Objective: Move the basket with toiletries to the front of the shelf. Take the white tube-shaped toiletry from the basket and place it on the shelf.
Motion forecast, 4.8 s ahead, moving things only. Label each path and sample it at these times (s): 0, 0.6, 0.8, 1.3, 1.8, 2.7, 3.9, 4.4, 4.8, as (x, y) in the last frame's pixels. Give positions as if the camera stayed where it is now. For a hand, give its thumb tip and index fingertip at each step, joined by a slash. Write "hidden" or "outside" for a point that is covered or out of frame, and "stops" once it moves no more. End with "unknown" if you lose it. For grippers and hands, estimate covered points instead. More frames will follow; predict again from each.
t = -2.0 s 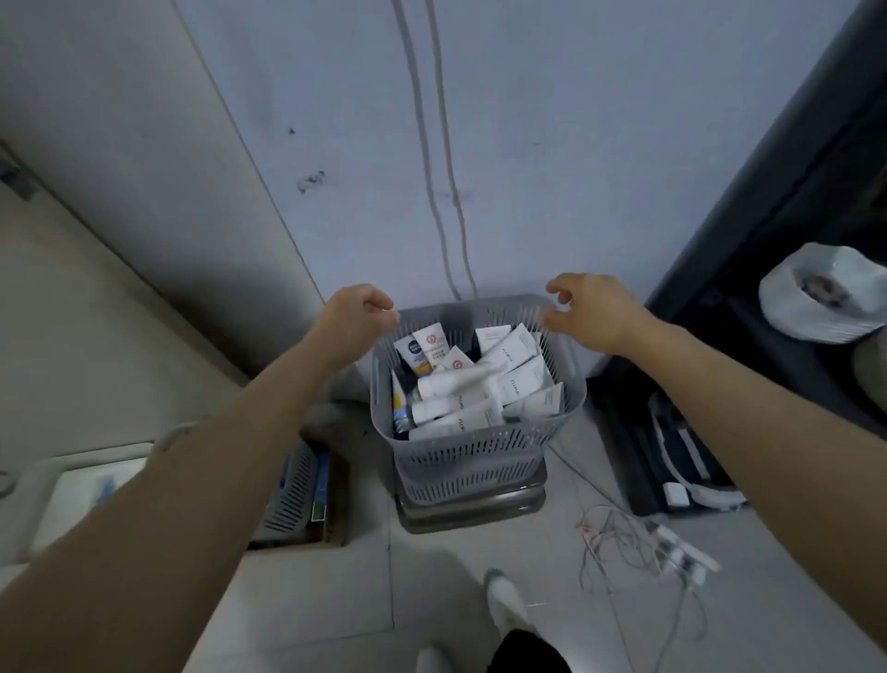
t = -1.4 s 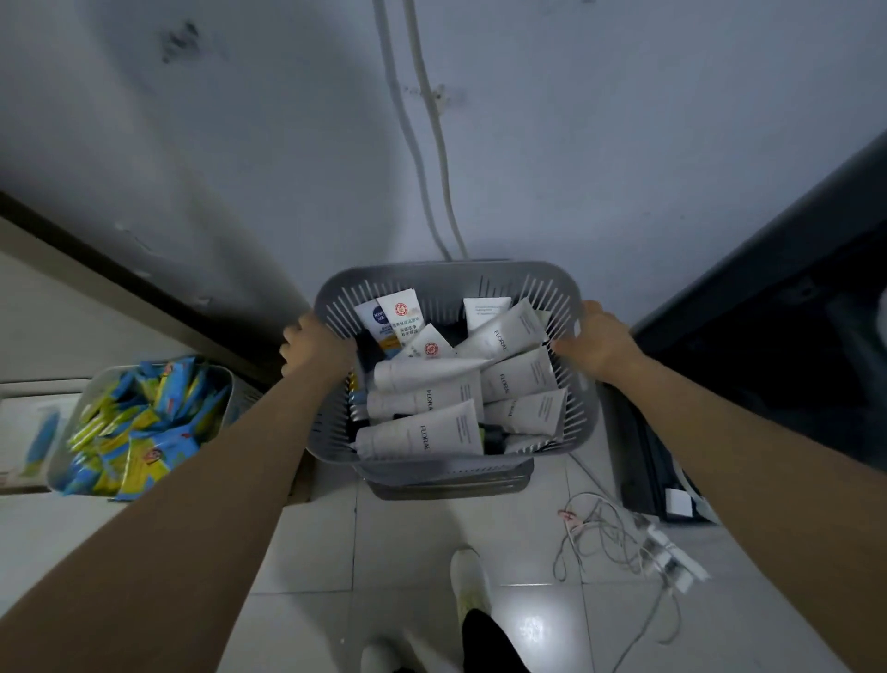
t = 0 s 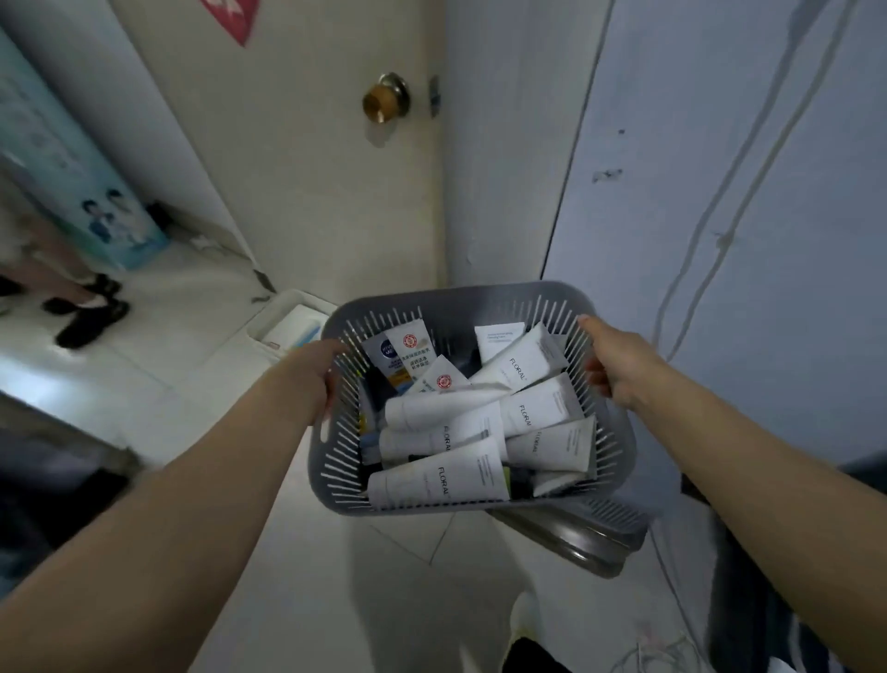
gray plastic basket: (471, 402) (68, 606) outside outside hidden hidden hidden hidden hidden
left hand: (351, 354)/(348, 369) outside outside unknown
right hand: (577, 315)/(584, 348) (188, 395)/(214, 413) (16, 484)/(62, 498) outside outside outside outside outside outside

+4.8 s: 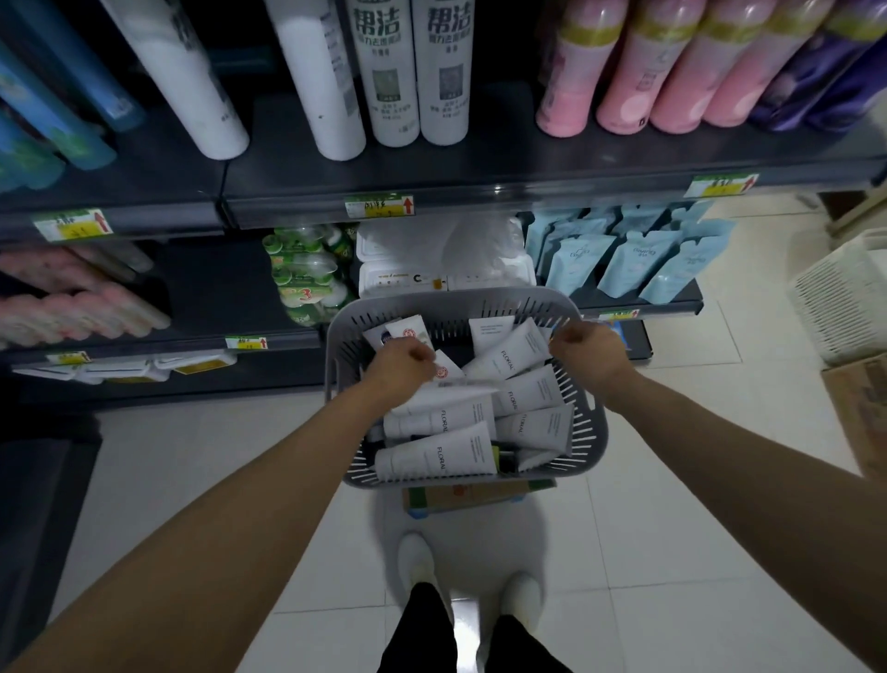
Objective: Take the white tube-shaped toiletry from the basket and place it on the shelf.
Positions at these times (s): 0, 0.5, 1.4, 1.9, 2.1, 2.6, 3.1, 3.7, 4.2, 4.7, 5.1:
white Floral tube: (443, 397) (408, 399) (429, 351) (438, 329) (464, 270) outside outside outside outside outside outside
white Floral tube: (507, 354) (507, 354) (502, 353) (504, 334) (564, 247) outside outside outside outside outside outside
left hand: (434, 365)/(434, 360) (480, 394)/(473, 375) (427, 324)/(428, 315) (451, 300)/(452, 290) (499, 217)/(508, 207) unknown
right hand: (556, 344)/(552, 351) (547, 371)/(550, 378) (526, 345)/(534, 333) (528, 304)/(528, 309) (634, 192)/(628, 207) unknown

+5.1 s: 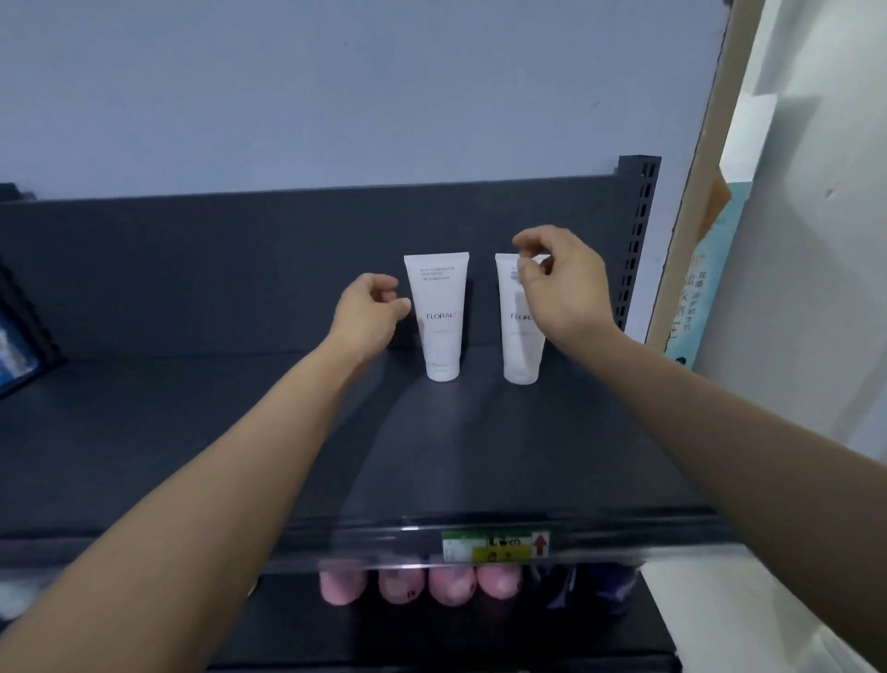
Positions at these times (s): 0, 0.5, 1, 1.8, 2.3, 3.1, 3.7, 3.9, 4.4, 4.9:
white Floral tube: outside outside outside outside outside outside (228, 482) (388, 406) (490, 367) (502, 354)
white Floral tube: outside outside outside outside outside outside (506, 455) (577, 394) (593, 360) (586, 351)
left hand: (407, 299)/(396, 281) outside outside outside outside outside (226, 396)/(257, 370) (375, 346)/(395, 333) (471, 333)/(482, 323) (488, 333)/(482, 321)
right hand: (533, 256)/(514, 238) outside outside outside outside outside (508, 301)/(510, 321) (571, 273)/(565, 286) (577, 279)/(571, 288) (575, 275)/(566, 258)

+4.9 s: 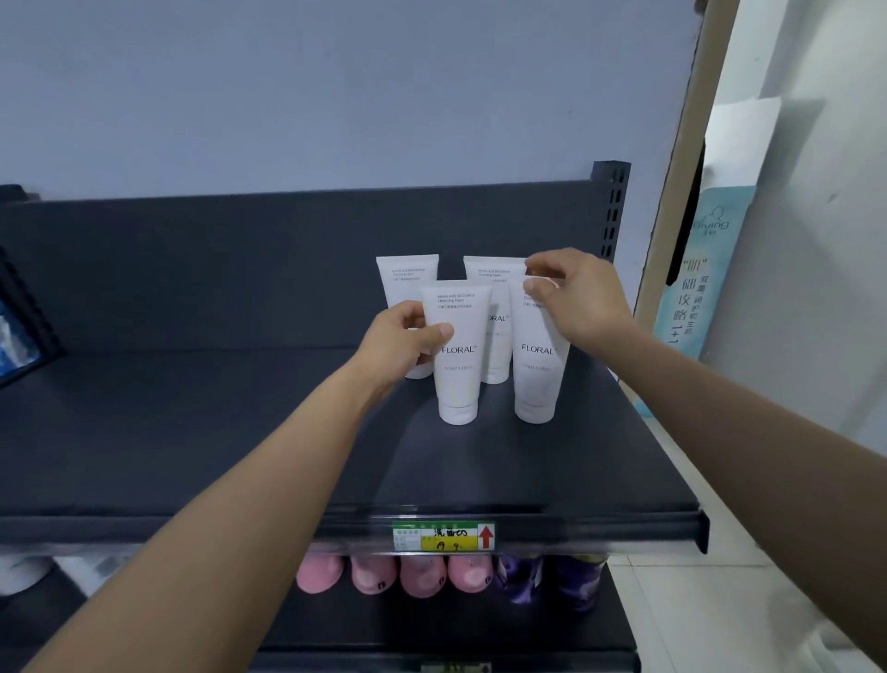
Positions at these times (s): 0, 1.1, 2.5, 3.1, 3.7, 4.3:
white Floral tube: (457, 351) hidden hidden (438, 351) stops
white Floral tube: (538, 350) hidden hidden (526, 382) stops
white Floral tube: outside outside outside outside (156, 480) (358, 376)
white Floral tube: outside outside outside outside (311, 469) (485, 385)
left hand: (448, 331)/(445, 320) outside outside outside (50, 411)/(67, 423) (324, 315)/(329, 326)
right hand: (530, 277)/(525, 260) outside outside outside (321, 348)/(305, 346) (467, 292)/(452, 304)

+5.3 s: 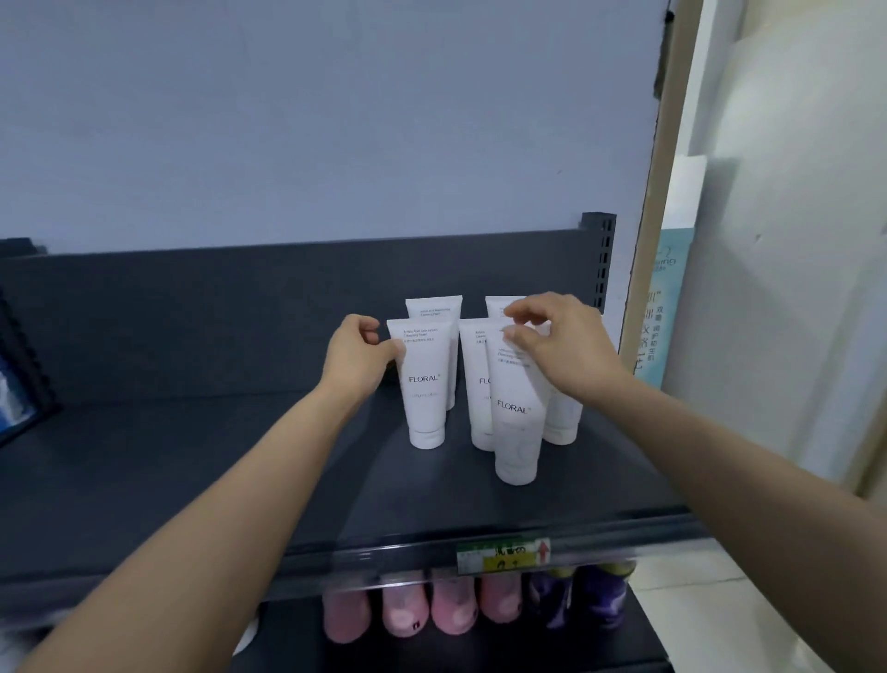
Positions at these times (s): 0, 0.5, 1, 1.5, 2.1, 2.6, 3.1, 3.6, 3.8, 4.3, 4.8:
white Floral tube: outside outside outside outside outside outside outside outside outside outside (182, 630)
white Floral tube: outside outside outside outside outside outside outside outside outside outside (391, 504)
left hand: (399, 342)/(382, 327) (356, 508)/(350, 493) outside outside outside outside outside outside outside outside (157, 508)/(148, 534)
right hand: (508, 322)/(502, 310) (406, 512)/(393, 489) outside outside outside outside outside outside outside outside (405, 457)/(399, 410)

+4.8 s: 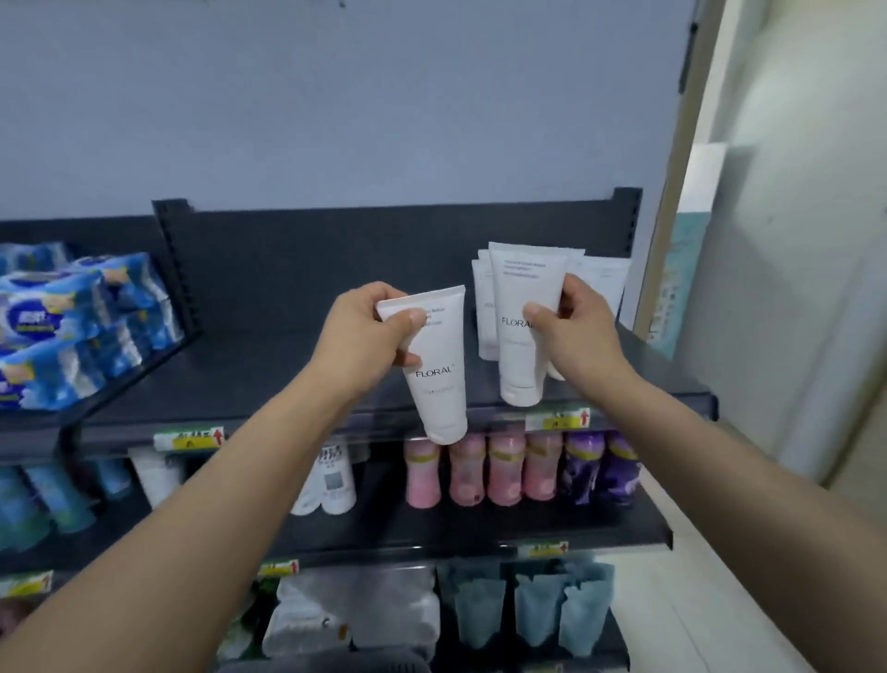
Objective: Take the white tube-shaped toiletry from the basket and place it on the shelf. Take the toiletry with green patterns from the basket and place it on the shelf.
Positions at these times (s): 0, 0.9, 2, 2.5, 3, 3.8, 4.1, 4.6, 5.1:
white Floral tube: (434, 366) (531, 324) (536, 321) (536, 321) hidden hidden hidden hidden hidden
white Floral tube: (525, 323) (628, 310) (614, 323) (614, 323) hidden hidden hidden hidden hidden
tube with green aloe pattern: outside outside outside outside outside outside outside outside (293, 545)
tube with green leaf pattern: outside outside outside outside outside outside outside outside (238, 587)
left hand: (417, 312)/(418, 320) (523, 283)/(515, 284) (523, 293)/(509, 284) (404, 553)/(400, 554) outside outside outside outside (247, 549)/(236, 553)
right hand: (530, 303)/(525, 280) (632, 293)/(625, 279) (647, 295)/(645, 278) (463, 535)/(444, 519) outside outside outside outside (311, 512)/(302, 517)

